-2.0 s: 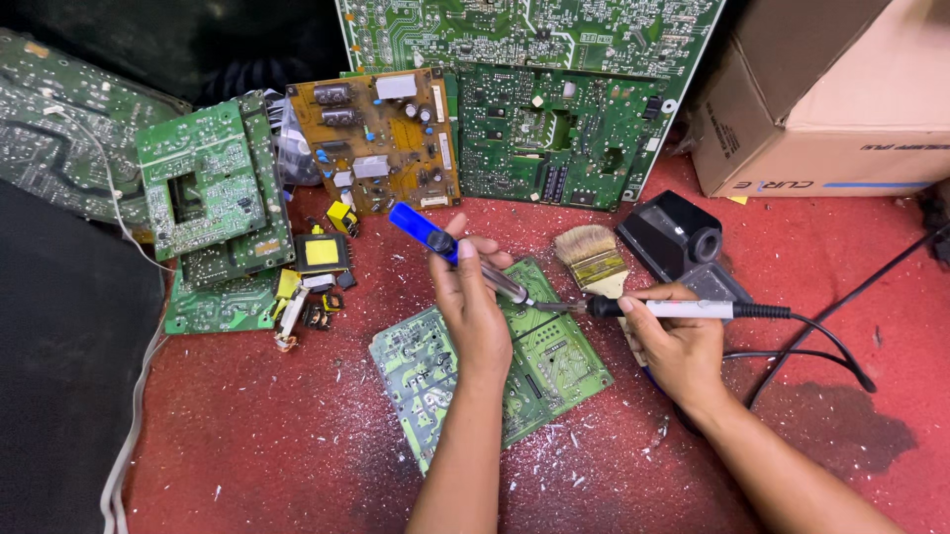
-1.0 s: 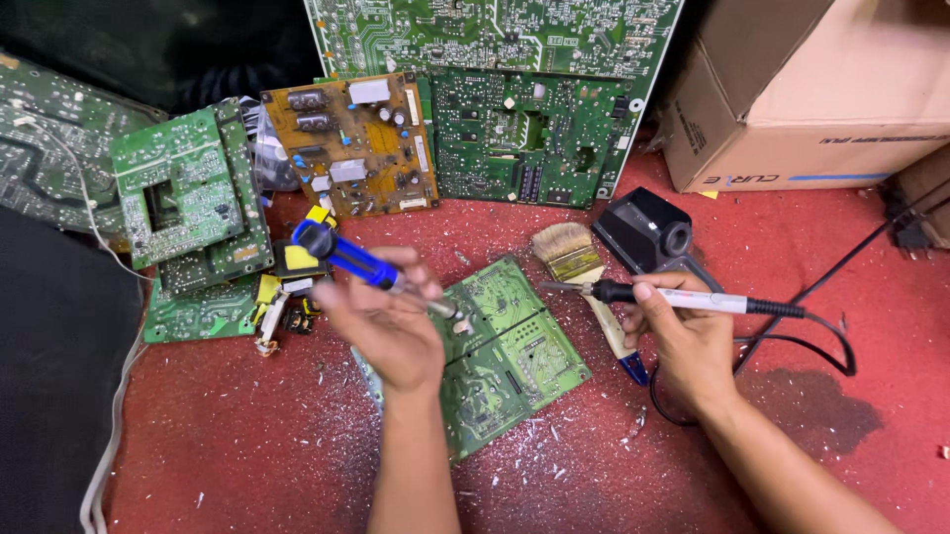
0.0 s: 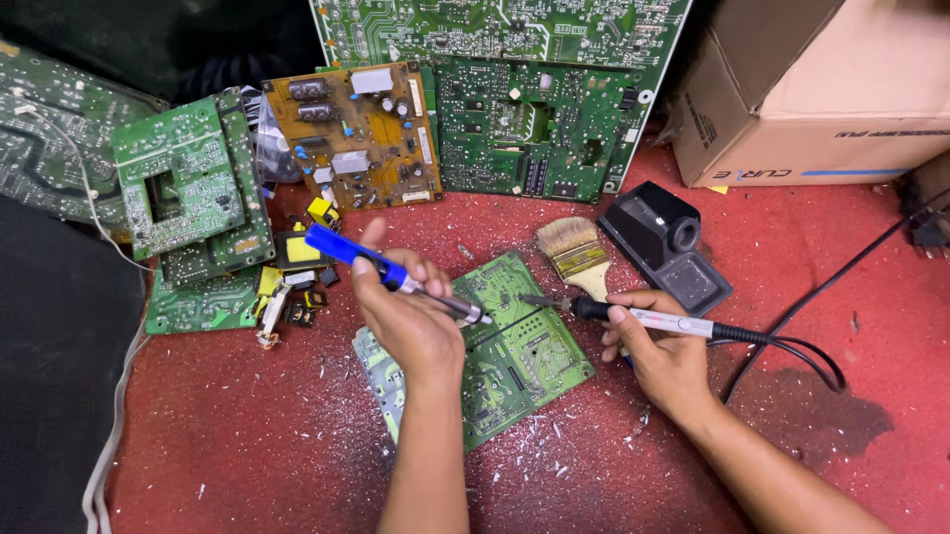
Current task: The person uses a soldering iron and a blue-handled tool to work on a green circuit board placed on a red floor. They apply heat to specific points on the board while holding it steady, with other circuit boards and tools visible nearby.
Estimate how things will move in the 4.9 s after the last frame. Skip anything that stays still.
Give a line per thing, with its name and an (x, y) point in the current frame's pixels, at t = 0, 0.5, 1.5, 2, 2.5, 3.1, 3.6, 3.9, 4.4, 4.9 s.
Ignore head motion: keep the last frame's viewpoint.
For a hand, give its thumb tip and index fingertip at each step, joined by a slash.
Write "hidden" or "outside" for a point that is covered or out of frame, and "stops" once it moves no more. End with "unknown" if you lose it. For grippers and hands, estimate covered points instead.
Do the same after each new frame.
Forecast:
blue-handled desoldering pump: (398, 277) (438, 267) (444, 265) (444, 266) (444, 265) stops
white and black soldering iron: (638, 317) (633, 325) (623, 336) (616, 347) (614, 347) (607, 358) (613, 351) (613, 353) (611, 355) (603, 363)
left hand: (358, 261)/(376, 223) (420, 255)/(453, 232) stops
right hand: (612, 312)/(611, 299) (605, 322)/(607, 307) (596, 329)/(597, 314) (586, 341)/(590, 325) (588, 342)/(586, 326) (579, 356)/(578, 336) (585, 348)/(586, 330) (588, 347)/(588, 331) (586, 355)/(584, 339) (581, 371)/(569, 349)

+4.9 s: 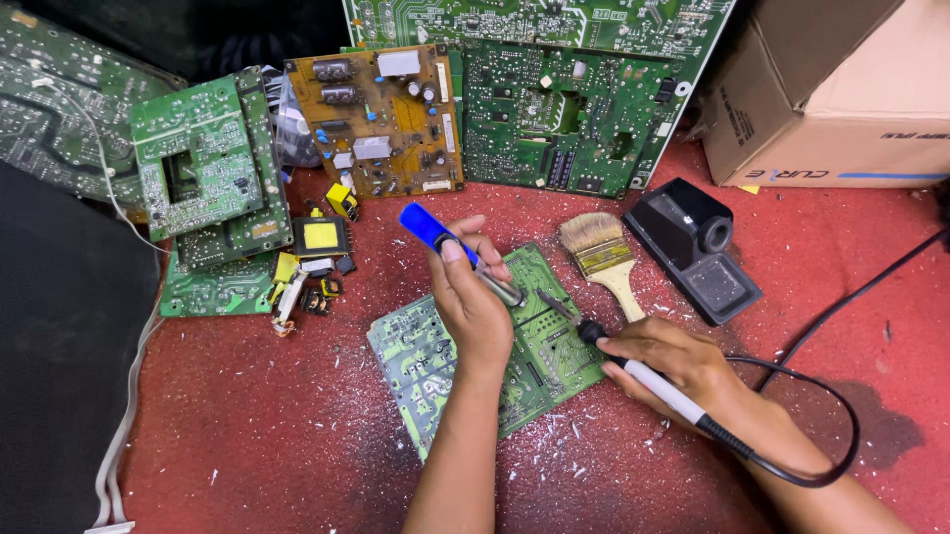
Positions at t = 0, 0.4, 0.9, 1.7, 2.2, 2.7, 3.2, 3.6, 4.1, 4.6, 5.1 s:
blue-handled desoldering pump: (462, 254) (463, 255) (464, 256) (464, 255) (465, 255) (454, 256) (465, 250) (550, 248) (405, 277) (418, 272) (445, 267)
white and black soldering iron: (629, 365) (627, 369) (630, 362) (631, 358) (637, 354) (646, 340) (664, 322) (691, 319) (662, 328) stops
left hand: (450, 248)/(483, 224) (449, 247)/(480, 224) (451, 249)/(485, 224) (452, 251)/(486, 224) (452, 251)/(484, 223) (470, 248)/(464, 222) (481, 247)/(470, 214) (564, 257)/(557, 221) (329, 281)/(431, 280) (391, 249)/(374, 211) (422, 251)/(435, 218)
right hand: (607, 372)/(595, 349) (611, 380)/(593, 348) (608, 370)/(590, 344) (607, 362)/(594, 336) (606, 355)/(601, 331) (615, 339)/(612, 317) (628, 318)/(626, 301) (661, 307)/(663, 291) (628, 324)/(625, 309) (621, 327)/(621, 311) (617, 321)/(615, 304)

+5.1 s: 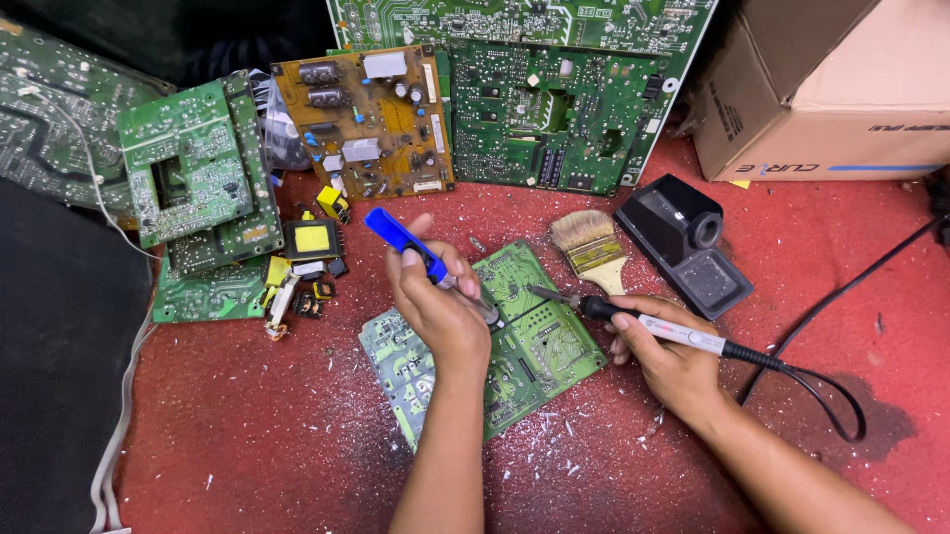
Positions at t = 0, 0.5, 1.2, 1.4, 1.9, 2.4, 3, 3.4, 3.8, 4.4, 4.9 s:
blue-handled desoldering pump: (433, 268) (443, 267) (445, 265) (449, 265) (444, 253) (483, 245) (386, 293) (405, 275) (427, 268) (428, 243) (419, 265)
white and black soldering iron: (647, 323) (643, 329) (639, 329) (643, 324) (643, 323) (671, 301) (656, 310) (655, 310) (654, 310) stops
left hand: (410, 252)/(423, 219) (426, 254)/(455, 228) (428, 253)/(459, 228) (432, 254)/(462, 228) (455, 249)/(436, 216) (499, 247)/(495, 213) (295, 298)/(415, 305) (368, 247)/(348, 208) (389, 248)/(405, 212) (428, 235)/(409, 195) (339, 298)/(444, 254)
right hand: (607, 319)/(606, 302) (609, 322)/(612, 303) (605, 319)/(605, 305) (608, 316)/(608, 302) (611, 316)/(610, 300) (644, 291)/(637, 278) (630, 300)/(622, 288) (627, 300)/(620, 290) (627, 299)/(618, 289) (627, 301)/(617, 290) (618, 306)/(615, 292)

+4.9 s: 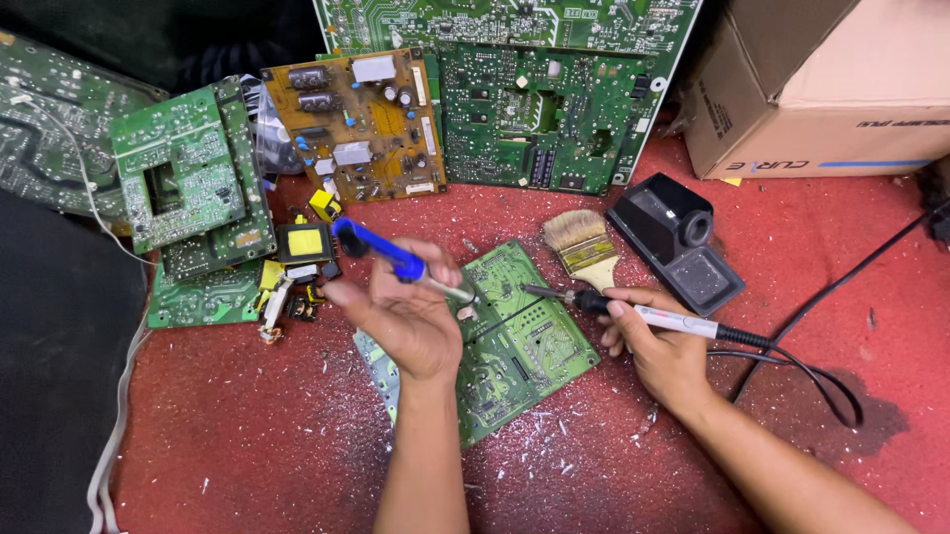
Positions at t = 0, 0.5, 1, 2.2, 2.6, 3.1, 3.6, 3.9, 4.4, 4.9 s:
blue-handled desoldering pump: (407, 267) (412, 270) (433, 269) (449, 267) (446, 269) (390, 245) (405, 283) (396, 268) (427, 257) (439, 255)
left hand: (327, 301)/(433, 256) (376, 245)/(392, 208) (402, 251)/(444, 231) (421, 248)/(471, 239) (427, 255)/(467, 240) (379, 243)/(383, 214) (345, 276)/(434, 291) (368, 244)/(371, 196) (389, 253)/(419, 217) (409, 253)/(442, 217)
right hand: (610, 305)/(607, 291) (608, 309)/(606, 294) (610, 308)/(605, 293) (599, 319)/(599, 302) (594, 319)/(597, 302) (600, 317)/(599, 301) (598, 320)/(598, 303) (599, 321)/(598, 304) (597, 320)/(597, 303) (618, 300)/(613, 286)

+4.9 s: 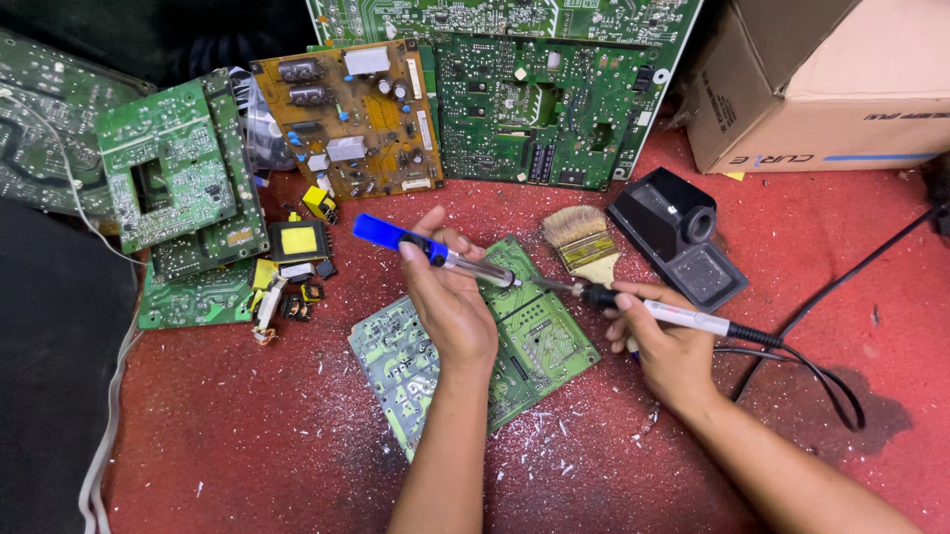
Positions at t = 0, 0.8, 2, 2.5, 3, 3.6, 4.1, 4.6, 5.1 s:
blue-handled desoldering pump: (436, 254) (384, 274) (417, 267) (437, 245) (453, 235) (428, 239) (419, 289) (404, 271) (382, 276)
white and black soldering iron: (649, 309) (644, 305) (643, 304) (641, 307) (636, 322) (631, 330) (631, 333) (629, 335) (645, 318)
left hand: (406, 252)/(439, 214) (263, 305)/(398, 265) (380, 247)/(399, 211) (447, 236)/(435, 208) (467, 239)/(459, 203) (435, 236)/(439, 210) (362, 302)/(453, 296) (374, 251)/(378, 200) (338, 266)/(361, 219)
right hand: (619, 298)/(614, 283) (616, 298)/(610, 284) (618, 295)/(607, 286) (615, 300)/(605, 290) (607, 313)/(598, 301) (604, 320)/(596, 307) (605, 324)/(597, 311) (602, 327)/(594, 312) (612, 310)/(601, 300)

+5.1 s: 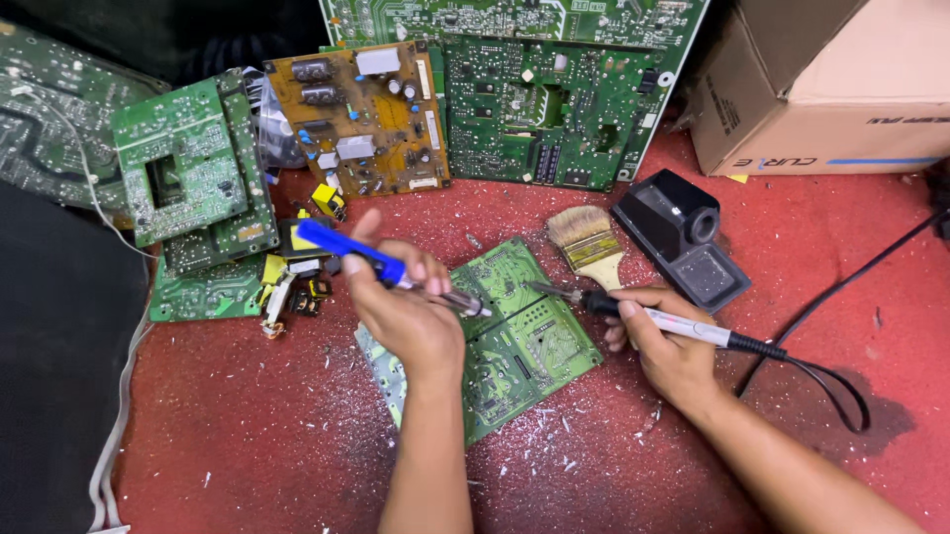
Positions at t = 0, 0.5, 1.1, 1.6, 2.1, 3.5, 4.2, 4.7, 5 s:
blue-handled desoldering pump: (392, 271) (408, 268) (422, 265) (427, 263) (430, 262) (435, 259) stops
white and black soldering iron: (650, 317) (646, 317) (647, 319) (644, 322) (635, 338) (619, 354) (621, 353) (623, 350) (638, 336)
left hand: (350, 261)/(373, 216) (375, 257)/(402, 225) (387, 257)/(425, 230) (396, 254)/(434, 229) (403, 253)/(441, 231) (414, 253)/(452, 230) (418, 253)/(458, 229) stops
right hand: (618, 309)/(606, 299) (616, 307)/(608, 296) (617, 310)/(609, 297) (610, 316)/(607, 304) (603, 329)/(609, 306) (588, 344)/(585, 328) (587, 342)/(588, 324) (591, 338)/(595, 321) (606, 327)/(609, 310)

